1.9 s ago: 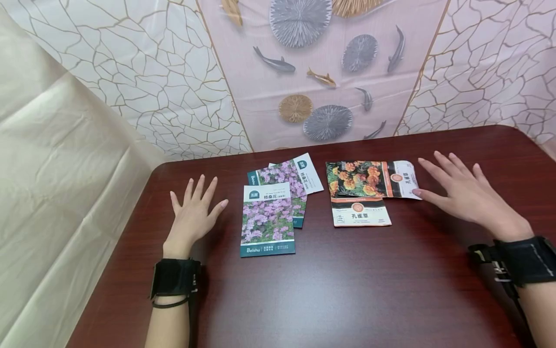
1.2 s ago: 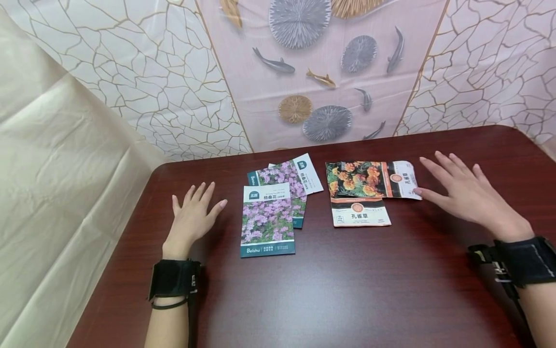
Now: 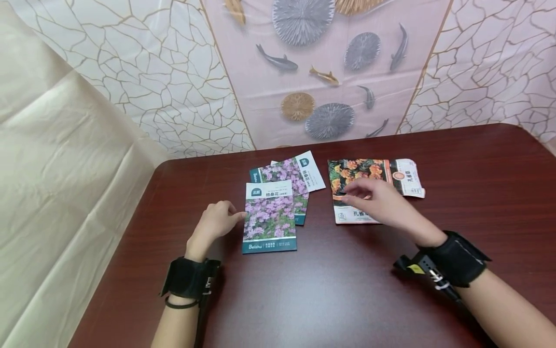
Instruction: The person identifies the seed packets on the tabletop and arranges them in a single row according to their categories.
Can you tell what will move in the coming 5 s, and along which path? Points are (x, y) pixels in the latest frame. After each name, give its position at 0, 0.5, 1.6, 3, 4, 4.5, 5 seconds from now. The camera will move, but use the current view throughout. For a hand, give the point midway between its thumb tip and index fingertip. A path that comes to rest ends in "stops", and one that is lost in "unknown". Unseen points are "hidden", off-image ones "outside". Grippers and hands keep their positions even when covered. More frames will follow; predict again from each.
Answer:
purple flower seed packet: (269, 216) (269, 216) (266, 215) (272, 187) (223, 178) (204, 191) (198, 201)
left hand: (246, 214) (252, 222) (250, 224) (256, 207) (208, 191) (189, 202) (181, 214)
right hand: (347, 196) (309, 224) (295, 234) (301, 209) (295, 216) (277, 248) (273, 258)

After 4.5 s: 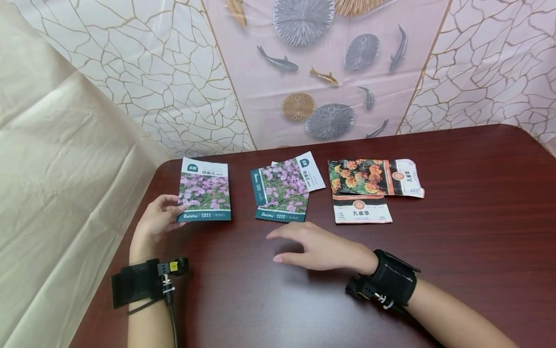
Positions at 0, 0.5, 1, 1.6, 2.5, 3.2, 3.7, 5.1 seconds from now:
purple flower seed packet: (205, 190) (200, 201) (192, 203) (185, 206) stops
left hand: (190, 201) (182, 214) (177, 220) (173, 223) (181, 208) (220, 196) (252, 198) (276, 216)
right hand: (277, 247) (273, 257) (274, 261) (276, 265) (281, 253) (294, 227) (301, 214) (296, 206)

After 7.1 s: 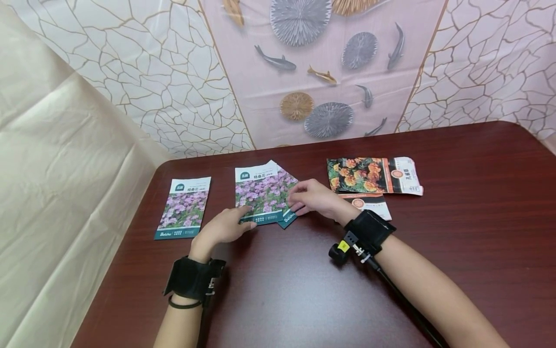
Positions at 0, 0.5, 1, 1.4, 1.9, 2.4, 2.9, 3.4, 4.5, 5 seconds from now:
purple flower seed packet: (259, 194) (259, 195) (260, 195) (259, 194) (258, 192) (257, 186) (254, 185) (245, 183) (218, 196) (225, 201)
right hand: (294, 197) (290, 199) (284, 206) (284, 209) (285, 207) (287, 203) (286, 203) (283, 202) (286, 204) (287, 206)

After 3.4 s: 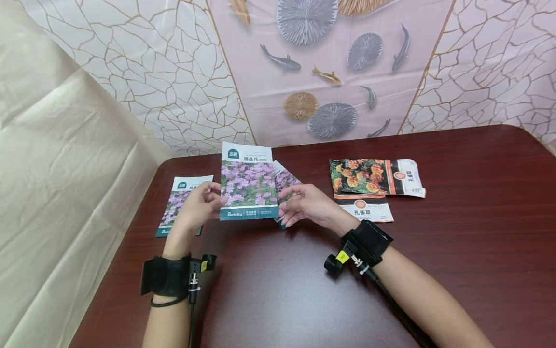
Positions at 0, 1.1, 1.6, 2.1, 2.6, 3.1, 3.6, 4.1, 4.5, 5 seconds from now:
purple flower seed packet: (248, 182) (220, 194) (228, 199) stops
left hand: (230, 193) (206, 202) (212, 206) (213, 207) (223, 203) (240, 213) (239, 216) (240, 215) (247, 212) (271, 211)
right hand: (286, 202) (289, 204) (289, 205) (280, 220) (267, 229) (258, 241) unknown

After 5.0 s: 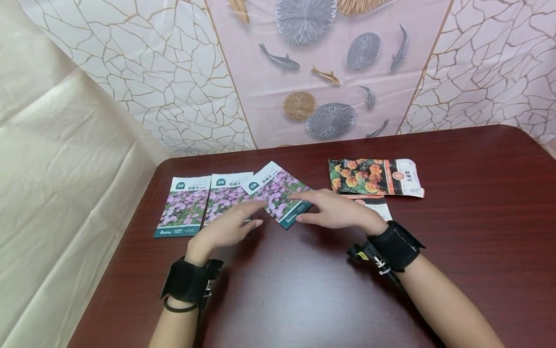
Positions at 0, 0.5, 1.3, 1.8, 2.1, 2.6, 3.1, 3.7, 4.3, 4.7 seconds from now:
left hand: (270, 211) (287, 220) (287, 231) (275, 231) (268, 230) (267, 232) (270, 229) (280, 228) (288, 226) (294, 229)
right hand: (297, 208) (306, 205) (307, 214) (300, 226) (297, 231) unknown

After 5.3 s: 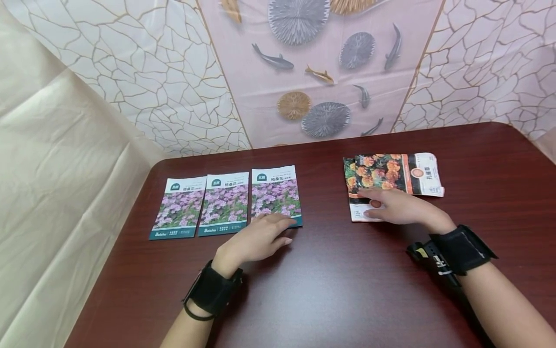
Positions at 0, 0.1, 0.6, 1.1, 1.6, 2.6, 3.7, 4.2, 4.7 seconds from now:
orange marigold seed packet: (396, 174) (400, 174) (414, 176) (422, 176) (423, 177) (425, 178) (424, 178) (425, 176) (425, 173)
orange marigold seed packet: (370, 201) (374, 201) (388, 202) (396, 202) (402, 203) stops
left hand: (299, 231) (302, 232) (319, 229) (346, 231) (363, 235) (360, 232) unknown
right hand: (363, 202) (366, 202) (379, 202) (386, 202) (392, 196) (467, 184) (473, 193) (471, 192) (467, 185)

